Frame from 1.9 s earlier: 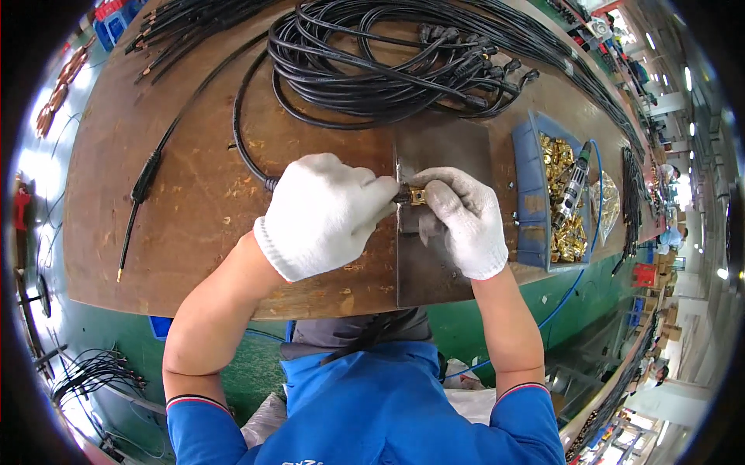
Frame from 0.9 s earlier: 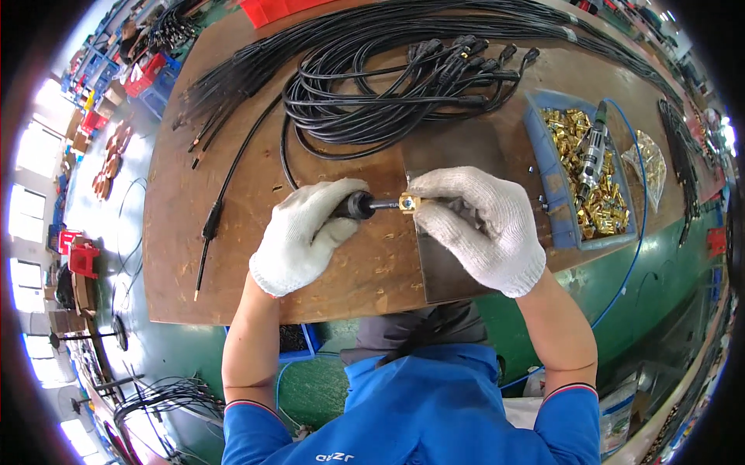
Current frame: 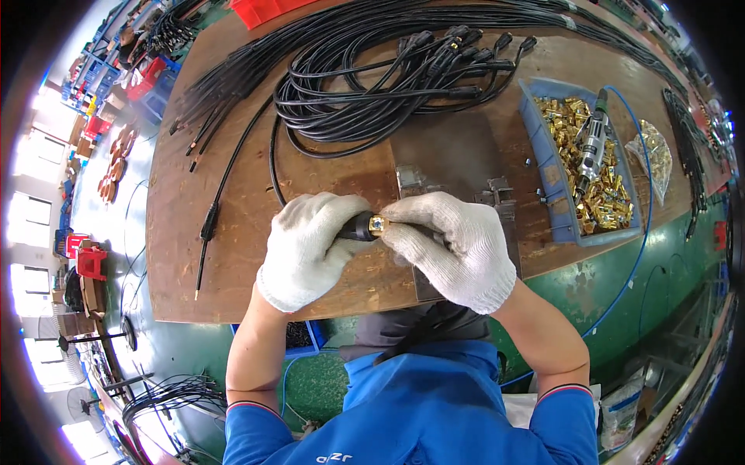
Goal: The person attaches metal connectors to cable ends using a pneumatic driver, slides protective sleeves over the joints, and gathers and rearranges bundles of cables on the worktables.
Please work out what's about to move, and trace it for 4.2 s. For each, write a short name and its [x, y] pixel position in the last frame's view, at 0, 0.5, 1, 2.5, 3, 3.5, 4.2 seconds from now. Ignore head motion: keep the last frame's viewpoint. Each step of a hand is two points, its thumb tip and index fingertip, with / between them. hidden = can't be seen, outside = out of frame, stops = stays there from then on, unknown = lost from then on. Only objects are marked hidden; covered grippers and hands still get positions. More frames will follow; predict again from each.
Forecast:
black cable with sleeve: [347, 226] [353, 224] [374, 141] [340, 181] [329, 232] [427, 105] hidden
black cable with sleeve: [216, 200] [216, 200] [216, 200] [216, 200] [216, 200] [216, 200] [295, 210]
left hand: [361, 242]/[363, 210] [367, 235]/[369, 209] [367, 176]/[377, 117] [297, 148]/[352, 154] [299, 190]/[365, 178] [291, 245]/[274, 231] [336, 269]/[330, 257]
right hand: [391, 238]/[389, 221] [396, 231]/[400, 218] [404, 126]/[400, 130] [410, 189]/[406, 151] [336, 262]/[333, 225] [458, 118]/[447, 109] [441, 234]/[436, 222]

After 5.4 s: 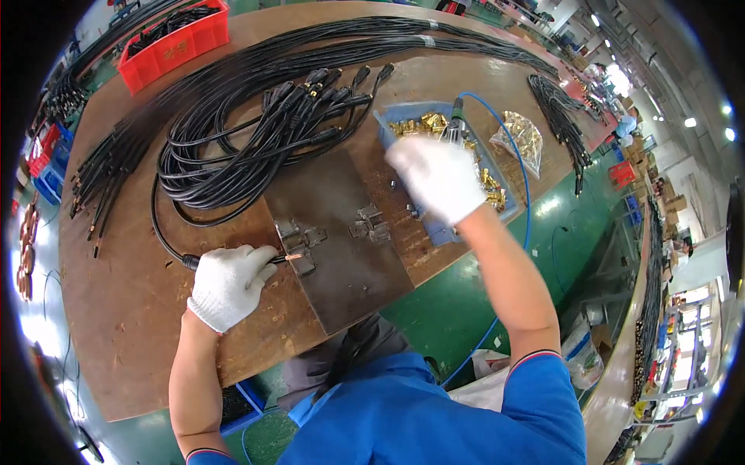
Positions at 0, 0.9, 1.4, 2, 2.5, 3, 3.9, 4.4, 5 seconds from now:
brass connector: hidden [420, 122] [320, 224] [314, 228] [309, 234] [296, 242] stops
pneumatic driver with blue hose: [455, 130] [455, 130] [455, 130] [455, 130] [455, 130] [455, 130] [455, 130] [464, 153] [483, 138]
left hand: [273, 269]/[272, 258] [272, 265]/[283, 245] [269, 257]/[284, 227] [270, 257]/[284, 226] [273, 260]/[285, 232] [279, 258]/[278, 246] [284, 257]/[284, 245] [282, 253]/[282, 243] [279, 254]/[281, 242]
right hand: [397, 167]/[394, 164] [424, 122]/[415, 117] [338, 217]/[322, 208] [328, 220]/[310, 216] [314, 232]/[307, 226] [304, 244]/[301, 235] [303, 234]/[303, 225] [453, 138]/[483, 114] [488, 109]/[479, 105]

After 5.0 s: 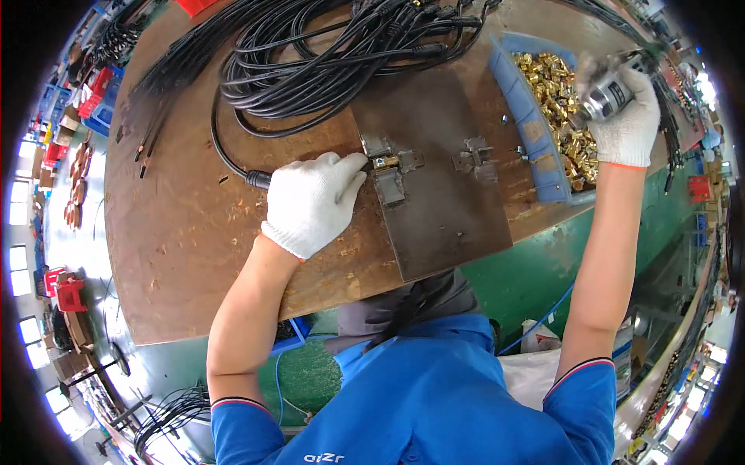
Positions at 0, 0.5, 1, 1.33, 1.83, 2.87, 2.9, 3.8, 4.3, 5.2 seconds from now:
black cable with sleeve: [257, 179] [257, 178] [259, 178] [260, 178] [261, 179] [249, 184] [248, 183] [274, 170] [288, 168] [310, 177]
brass connector: [385, 162] [386, 162] [385, 164] [386, 164] [387, 163] [382, 165] [383, 166] [389, 131] [384, 147] [371, 167]
pneumatic driver with blue hose: [611, 93] [472, 80] [415, 81] [416, 86] [415, 80] [587, 103] stops
left hand: [357, 176]/[362, 162] [355, 176]/[360, 162] [362, 176]/[364, 165] [358, 179]/[361, 164] [360, 177]/[367, 161] [351, 186]/[354, 169] [352, 185]/[354, 168] [330, 184]/[320, 134] [306, 182]/[306, 143] [332, 196]/[326, 157]
right hand: [619, 62]/[609, 56] [438, 73]/[431, 42] [362, 154]/[346, 124] [373, 110]/[362, 87] [356, 111]/[358, 94] [540, 66]/[543, 53] [509, 85]/[509, 69] [391, 117]/[378, 123] [389, 149]/[378, 126] [384, 178]/[383, 155]

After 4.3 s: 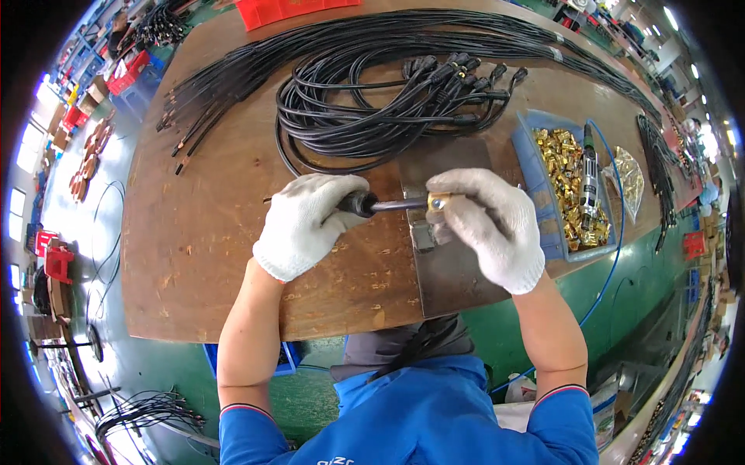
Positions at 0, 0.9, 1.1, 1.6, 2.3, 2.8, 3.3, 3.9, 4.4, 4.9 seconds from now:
black cable with sleeve: [349, 203] [370, 215] [380, 218] [373, 218] [382, 227] [398, 164] [398, 103] [402, 129] [370, 194] [369, 233]
brass connector: [439, 202] [427, 216] [422, 219] [413, 216] [413, 226] [423, 194] [432, 164] [426, 187] [421, 206] [386, 248]
left hand: [354, 219]/[363, 185] [376, 235]/[380, 200] [385, 240]/[389, 204] [380, 241]/[384, 203] [382, 244]/[392, 201] [382, 204]/[372, 174] [417, 72]/[436, 121] [423, 143]/[435, 148] [333, 144]/[380, 173] [339, 179]/[389, 190]
right hand: [444, 205]/[435, 185] [436, 227]/[438, 209] [433, 230]/[431, 209] [426, 222]/[426, 209] [424, 227]/[423, 215] [445, 148]/[428, 166] [466, 115]/[446, 123] [435, 122]/[410, 128] [417, 205]/[413, 168] [376, 264]/[377, 221]

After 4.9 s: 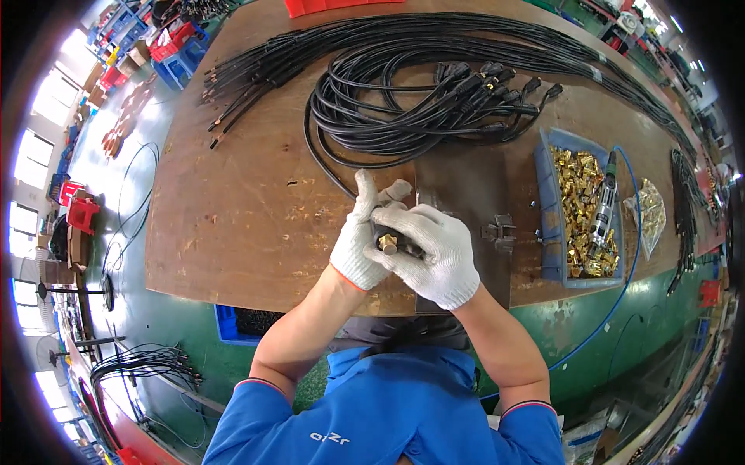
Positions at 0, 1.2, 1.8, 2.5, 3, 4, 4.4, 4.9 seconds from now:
black cable with sleeve: [375, 227] [412, 202] [526, 113] hidden hidden hidden hidden hidden
left hand: [355, 174]/[401, 189] [428, 219]/[415, 188] [369, 251]/[348, 224] [345, 262]/[338, 256] [329, 259]/[324, 250] [309, 134]/[305, 125] [361, 169]/[346, 116] [422, 153]/[397, 99]
right hand: [375, 256]/[380, 218] [449, 223]/[425, 225] [557, 131]/[548, 123] [426, 272]/[426, 257] [420, 273]/[420, 262] [482, 364]/[483, 357] outside [517, 452]/[515, 447]

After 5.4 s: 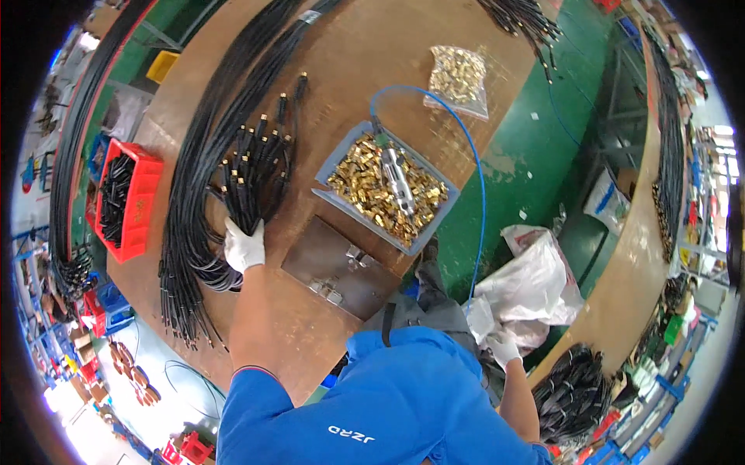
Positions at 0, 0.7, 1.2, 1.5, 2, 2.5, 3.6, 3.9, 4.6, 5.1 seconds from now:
pneumatic driver with blue hose: [395, 174] [382, 169] [400, 135] [557, 170] [605, 206] hidden [510, 244] [438, 224] [394, 187] hidden
left hand: [259, 223]/[225, 220] [387, 181]/[366, 175] [389, 158]/[368, 156] [517, 175]/[520, 153] [590, 206]/[597, 197] [461, 195]/[448, 194] [490, 237]/[471, 250] [403, 211]/[380, 233] [359, 186]/[332, 194] [496, 76]/[481, 64]
right hand: [489, 338]/[486, 335] [505, 328]/[502, 325] [508, 324]/[504, 323] [577, 264]/[584, 253] [586, 217]/[586, 200] [573, 248]/[576, 243] [580, 132]/[582, 130] [554, 70]/[554, 73] [580, 158]/[579, 161] [577, 126]/[572, 127]

